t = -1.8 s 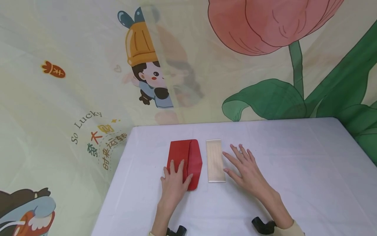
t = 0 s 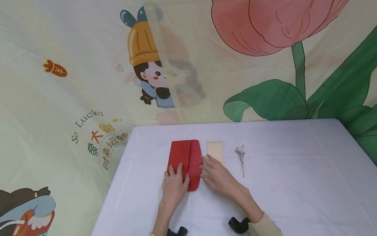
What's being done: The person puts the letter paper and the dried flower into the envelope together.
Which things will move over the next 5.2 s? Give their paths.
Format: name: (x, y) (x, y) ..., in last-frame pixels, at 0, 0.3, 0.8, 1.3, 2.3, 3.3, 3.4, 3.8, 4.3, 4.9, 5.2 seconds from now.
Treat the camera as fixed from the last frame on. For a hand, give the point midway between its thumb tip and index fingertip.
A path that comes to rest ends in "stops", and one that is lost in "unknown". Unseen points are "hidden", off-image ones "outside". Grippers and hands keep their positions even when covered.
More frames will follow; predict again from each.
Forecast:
left hand: (184, 172) (184, 172) (184, 171) (187, 173) (190, 180) stops
right hand: (199, 172) (196, 172) (194, 174) (193, 175) (193, 176) (200, 168) (202, 166) (211, 164) (213, 164) (215, 164) (217, 161)

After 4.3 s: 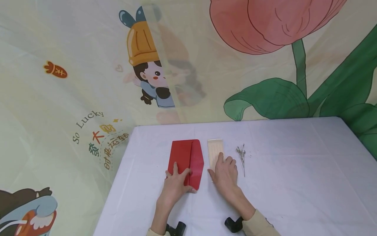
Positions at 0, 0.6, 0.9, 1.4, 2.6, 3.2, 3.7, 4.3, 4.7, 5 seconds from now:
folded cream letter paper: (217, 161) (215, 160) (214, 160) (212, 161) (209, 160) (202, 163) (200, 163) (196, 164) stops
right hand: (214, 164) (215, 164) (218, 160) (218, 161) (215, 161) (208, 163) (205, 164) (200, 165) (197, 165) (196, 166)

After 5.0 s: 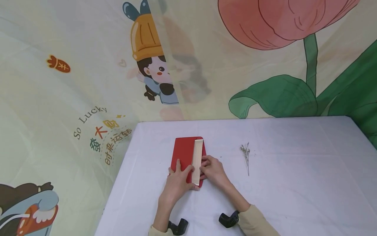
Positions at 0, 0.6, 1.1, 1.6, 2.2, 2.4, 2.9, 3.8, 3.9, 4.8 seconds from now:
right hand: (199, 164) (196, 162) (192, 162) (190, 162) (189, 165) (190, 166) (201, 165) (235, 157) (239, 157) (247, 158)

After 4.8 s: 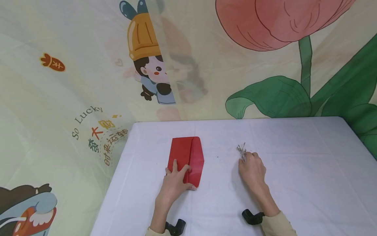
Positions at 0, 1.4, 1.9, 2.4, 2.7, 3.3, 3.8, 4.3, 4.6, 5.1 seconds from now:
dried flower sprig: (243, 157) (231, 157) (219, 157) (210, 157) (205, 157) (200, 156) (196, 155) (191, 156) (189, 157) hidden
right hand: (244, 158) (231, 161) (219, 160) (210, 160) (205, 160) (199, 161) (195, 161) (191, 160) (188, 160) (187, 161)

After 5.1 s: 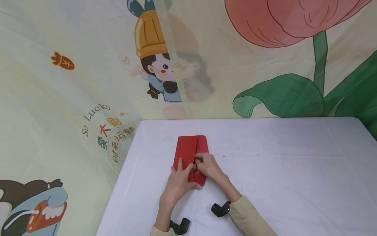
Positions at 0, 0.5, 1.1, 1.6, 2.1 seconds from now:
right hand: (193, 160) (193, 161) (197, 160) (203, 160) (215, 159)

